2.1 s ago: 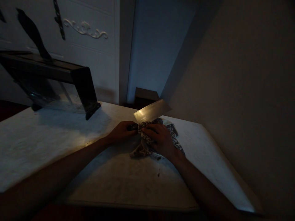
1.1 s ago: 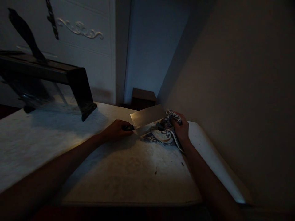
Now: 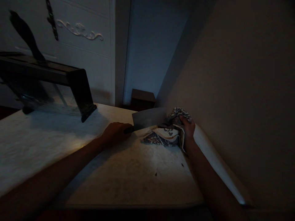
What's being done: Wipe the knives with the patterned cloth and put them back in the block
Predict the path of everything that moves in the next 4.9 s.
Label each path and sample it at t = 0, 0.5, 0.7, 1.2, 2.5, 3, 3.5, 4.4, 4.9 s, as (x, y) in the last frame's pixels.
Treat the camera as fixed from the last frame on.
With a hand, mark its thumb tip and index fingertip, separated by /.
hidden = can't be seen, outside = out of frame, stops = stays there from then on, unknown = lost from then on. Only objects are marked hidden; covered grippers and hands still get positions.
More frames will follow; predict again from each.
cleaver with black handle: (143, 120) (140, 120) (140, 125) (141, 124) (139, 107) (142, 109) (142, 115) (144, 114) (141, 116)
patterned cloth: (169, 131) (152, 137) (147, 139) (148, 138) (162, 132) (160, 134) (155, 135) (149, 137) (156, 135)
left hand: (130, 132)/(132, 129) (128, 129)/(131, 125) (129, 132)/(135, 127) (130, 131)/(134, 128) (138, 127)/(132, 124) (136, 120)/(137, 125) (134, 118)/(136, 128) (134, 118)/(136, 130) (131, 118)/(133, 128)
right hand: (180, 116)/(181, 115) (160, 126)/(159, 117) (152, 131)/(149, 119) (155, 128)/(151, 116) (168, 122)/(167, 115) (164, 124)/(162, 117) (163, 125)/(161, 116) (152, 130)/(145, 125) (159, 126)/(157, 118)

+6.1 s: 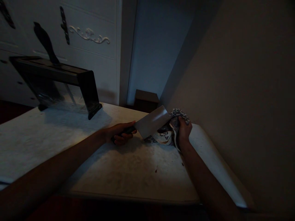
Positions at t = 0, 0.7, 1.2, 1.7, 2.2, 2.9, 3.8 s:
cleaver with black handle: (147, 125) (147, 127) (145, 119) (143, 115) (141, 113) (142, 114) (135, 111)
patterned cloth: (170, 130) (166, 133) (161, 133) (156, 139) (153, 141) (148, 139) (156, 134)
left hand: (134, 122)/(133, 133) (137, 125)/(136, 135) (135, 120)/(136, 129) (133, 117)/(135, 126) (130, 115)/(133, 124) (136, 118)/(136, 134) (129, 112)/(133, 123)
right hand: (180, 117)/(180, 116) (172, 118)/(172, 117) (164, 123)/(164, 120) (153, 132)/(153, 124) (149, 140)/(146, 132) (145, 129)/(144, 129) (156, 123)/(158, 122)

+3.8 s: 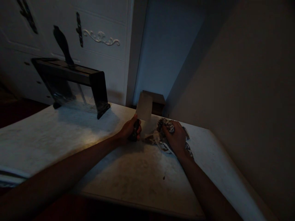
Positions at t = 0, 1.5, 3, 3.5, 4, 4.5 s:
cleaver with black handle: (143, 112) (157, 118) (152, 112) (162, 119) (155, 112) (150, 107)
patterned cloth: (164, 138) (155, 148) (156, 144) (155, 147) (157, 147) (159, 141)
left hand: (137, 113)/(140, 124) (153, 140)/(148, 135) (146, 131)/(143, 126) (147, 136)/(146, 131) (148, 132)/(144, 127) (147, 122)/(146, 124)
right hand: (165, 125)/(166, 124) (152, 137)/(151, 131) (157, 136)/(158, 129) (156, 136)/(151, 132) (155, 136)/(152, 132) (168, 123)/(167, 123)

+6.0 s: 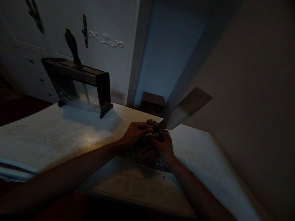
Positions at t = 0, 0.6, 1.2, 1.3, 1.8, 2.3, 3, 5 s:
cleaver with black handle: (177, 116) (179, 120) (178, 119) (177, 119) (176, 118) (174, 118) (177, 118) (174, 122)
patterned cloth: (150, 149) (156, 146) (157, 145) (157, 147) (157, 148) (158, 149) (158, 149) (156, 153)
left hand: (154, 130)/(153, 129) (155, 130)/(152, 128) (152, 130)/(151, 129) (153, 133)/(152, 131) (155, 134)/(154, 132) (156, 137)/(157, 130) (153, 138)/(154, 137) (156, 143)/(154, 131)
right hand: (151, 137)/(153, 132) (161, 130)/(162, 128) (165, 127)/(165, 127) (165, 127)/(165, 127) (167, 124)/(165, 127) (166, 124)/(164, 128) (161, 127)/(161, 126) (169, 126)/(162, 130)

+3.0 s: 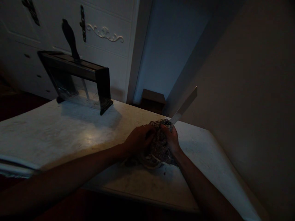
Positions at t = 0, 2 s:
left hand: (154, 135)/(155, 134) (157, 140)/(155, 128)
right hand: (162, 124)/(162, 124) (170, 123)/(163, 127)

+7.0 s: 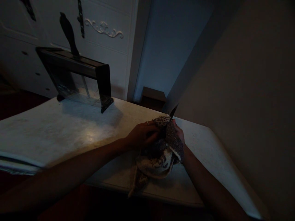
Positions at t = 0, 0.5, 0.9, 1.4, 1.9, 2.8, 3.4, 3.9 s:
cleaver with black handle: (171, 117) (171, 116) (172, 116) (173, 117) (176, 119) (182, 117) (181, 116) (184, 115)
patterned cloth: (160, 151) (158, 149) (158, 149) (157, 148) (156, 146) (161, 147) (162, 147) (163, 146)
left hand: (157, 134)/(160, 135) (154, 121)/(154, 123) (148, 114)/(150, 116) (152, 117)/(148, 120) (148, 117)/(149, 112) (161, 135)/(158, 130) (164, 135)/(162, 129) (164, 129)/(164, 125)

